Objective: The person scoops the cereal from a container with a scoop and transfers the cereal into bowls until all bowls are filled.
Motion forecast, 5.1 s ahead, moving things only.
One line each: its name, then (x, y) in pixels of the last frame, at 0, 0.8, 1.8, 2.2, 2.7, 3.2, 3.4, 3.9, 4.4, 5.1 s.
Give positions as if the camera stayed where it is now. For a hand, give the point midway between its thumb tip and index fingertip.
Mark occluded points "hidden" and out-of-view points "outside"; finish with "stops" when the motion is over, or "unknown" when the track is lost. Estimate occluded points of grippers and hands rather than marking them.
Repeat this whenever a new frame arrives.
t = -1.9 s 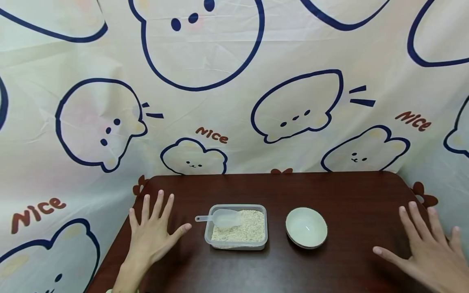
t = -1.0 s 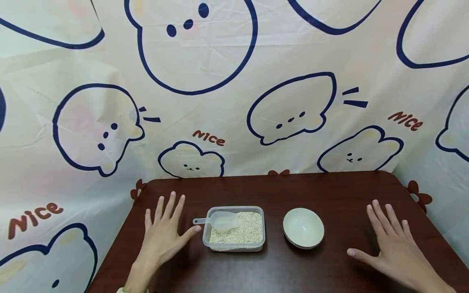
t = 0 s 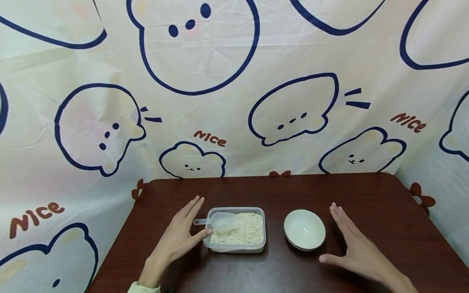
translucent plastic scoop: (221, 221) (221, 221) (221, 221) (221, 221) (222, 220) (222, 220) (223, 221) (223, 223) (227, 224) (234, 223)
left hand: (203, 214) (207, 216) (208, 220) (209, 222) (208, 223) (208, 222) (208, 222) (209, 224) (214, 225) (224, 226)
right hand: (319, 229) (308, 230) (305, 230) (305, 229) (305, 230) (306, 230) (305, 230) (305, 232) stops

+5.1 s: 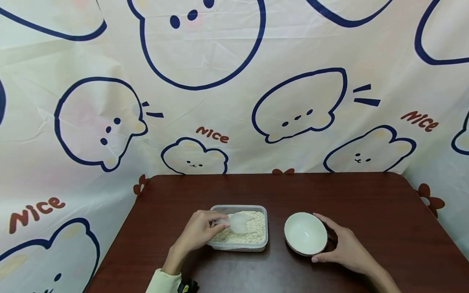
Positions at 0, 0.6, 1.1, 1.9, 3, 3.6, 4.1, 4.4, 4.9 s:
translucent plastic scoop: (235, 221) (237, 222) (234, 221) (230, 215) (276, 218) (290, 226) (289, 226) (287, 223) (270, 214)
left hand: (226, 224) (225, 224) (222, 222) (216, 218) (261, 217) (276, 224) (276, 222) (275, 220) (254, 214)

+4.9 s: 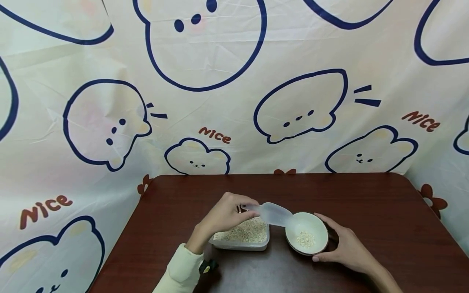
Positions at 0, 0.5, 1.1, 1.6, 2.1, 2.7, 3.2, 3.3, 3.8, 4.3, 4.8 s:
translucent plastic scoop: (271, 213) (249, 213) (231, 215) (221, 218) (221, 219) (227, 223) (236, 224) (238, 224) stops
left hand: (256, 213) (234, 214) (217, 217) (206, 219) (207, 220) (213, 223) (225, 224) stops

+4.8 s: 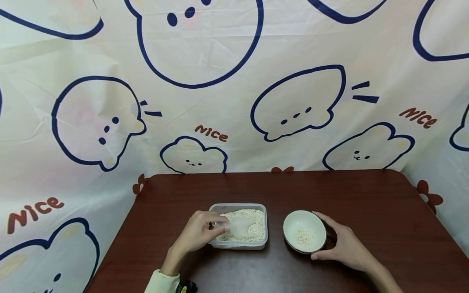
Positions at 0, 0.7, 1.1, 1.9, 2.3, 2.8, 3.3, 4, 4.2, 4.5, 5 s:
translucent plastic scoop: (237, 226) (235, 223) (232, 219) (232, 214) (241, 212) (265, 213) (281, 216) (289, 221) stops
left hand: (225, 226) (222, 223) (218, 222) (217, 216) (226, 213) (250, 212) (266, 216) (276, 219) stops

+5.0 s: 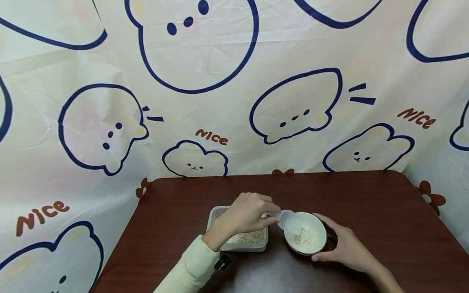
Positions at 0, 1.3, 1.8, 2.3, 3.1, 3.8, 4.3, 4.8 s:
translucent plastic scoop: (287, 221) (231, 212) (215, 215) (216, 219) (230, 225) (235, 226) stops
left hand: (275, 218) (215, 214) (199, 219) (201, 221) (221, 225) (227, 227) stops

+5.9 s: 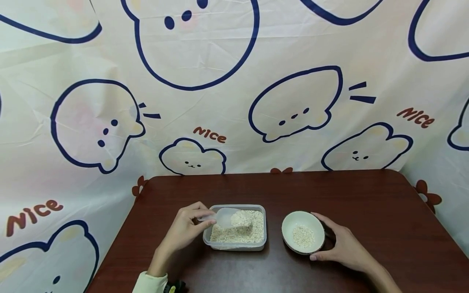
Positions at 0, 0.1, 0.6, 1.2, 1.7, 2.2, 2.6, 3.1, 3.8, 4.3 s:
translucent plastic scoop: (226, 217) (225, 216) (236, 214) (272, 215) (287, 221) (290, 222) (287, 218) (283, 214) (256, 205) (233, 207)
left hand: (212, 219) (210, 218) (221, 215) (257, 215) (273, 218) (277, 218) (274, 215) (269, 212) (237, 206) (216, 210)

